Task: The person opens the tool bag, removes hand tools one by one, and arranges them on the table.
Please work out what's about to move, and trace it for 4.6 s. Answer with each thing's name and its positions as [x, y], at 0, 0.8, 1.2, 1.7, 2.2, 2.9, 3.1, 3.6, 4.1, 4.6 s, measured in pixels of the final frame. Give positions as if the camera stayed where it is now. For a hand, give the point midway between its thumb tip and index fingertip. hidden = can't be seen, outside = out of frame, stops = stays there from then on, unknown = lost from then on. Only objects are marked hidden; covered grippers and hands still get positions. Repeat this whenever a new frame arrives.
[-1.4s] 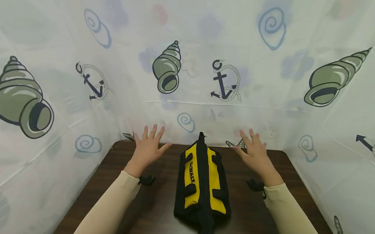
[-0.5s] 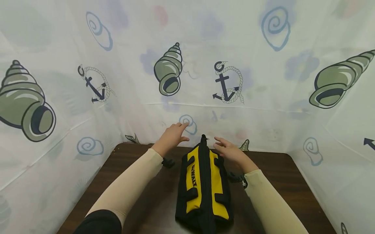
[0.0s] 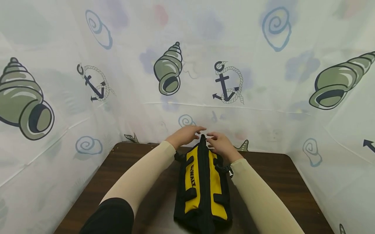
right hand: [201, 137] [200, 140] [201, 142] [201, 145] [200, 154] [201, 165] [200, 173] [201, 193] [201, 220] outside

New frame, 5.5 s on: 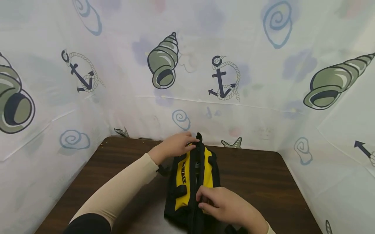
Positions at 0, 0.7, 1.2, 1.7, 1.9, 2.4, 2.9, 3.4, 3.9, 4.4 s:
left hand: [193, 145] [184, 160] [177, 161] [171, 159] [172, 158] [165, 153] [162, 153] [171, 152] [175, 155] [174, 160]
right hand: [192, 204] [198, 181] [209, 174] [216, 170] [217, 170] [226, 164] [231, 160] [225, 161] [219, 160] [198, 145]

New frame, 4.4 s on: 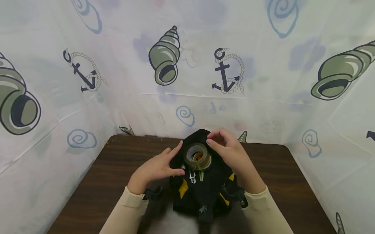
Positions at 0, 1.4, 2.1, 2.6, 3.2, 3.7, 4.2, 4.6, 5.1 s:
large roll of clear packing tape: [197, 157] [197, 157] [196, 157] [196, 156] [194, 156] [194, 155] [201, 153] [216, 146] [243, 138]
right hand: [203, 140] [191, 144] [193, 152] [193, 154] [190, 154] [191, 153] [199, 150] [216, 145] [240, 138]

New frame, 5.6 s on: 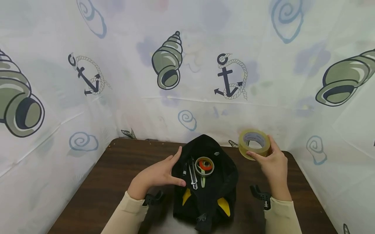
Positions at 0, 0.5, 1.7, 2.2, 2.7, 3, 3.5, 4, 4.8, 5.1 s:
large roll of clear packing tape: [254, 144] [252, 152] [248, 159] stops
right hand: [252, 142] [249, 149] [246, 156] [247, 156] [246, 157] [249, 157] [254, 149] [243, 144] [212, 151] [197, 157]

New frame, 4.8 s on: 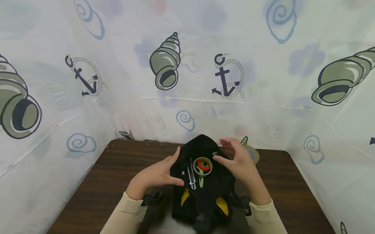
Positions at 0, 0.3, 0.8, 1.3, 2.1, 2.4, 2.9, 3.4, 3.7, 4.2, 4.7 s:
thin white tape roll with yellow core: [203, 166] [203, 166] [203, 166] [200, 165] [201, 166] [200, 166] [197, 167] [194, 169] [196, 163] [199, 159] [207, 154]
right hand: [211, 149] [197, 156] [189, 152] [192, 160] [196, 163] [197, 163] [193, 167] [190, 168] [192, 163] [195, 158] [203, 154]

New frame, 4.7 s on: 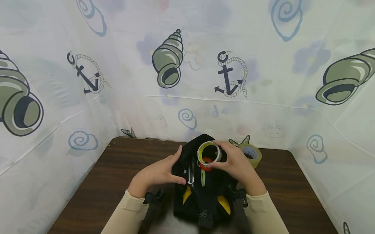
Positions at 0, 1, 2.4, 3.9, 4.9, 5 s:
thin white tape roll with yellow core: [209, 153] [236, 148] [274, 158] [263, 160] stops
right hand: [205, 153] [235, 150] [272, 158] [265, 164] stops

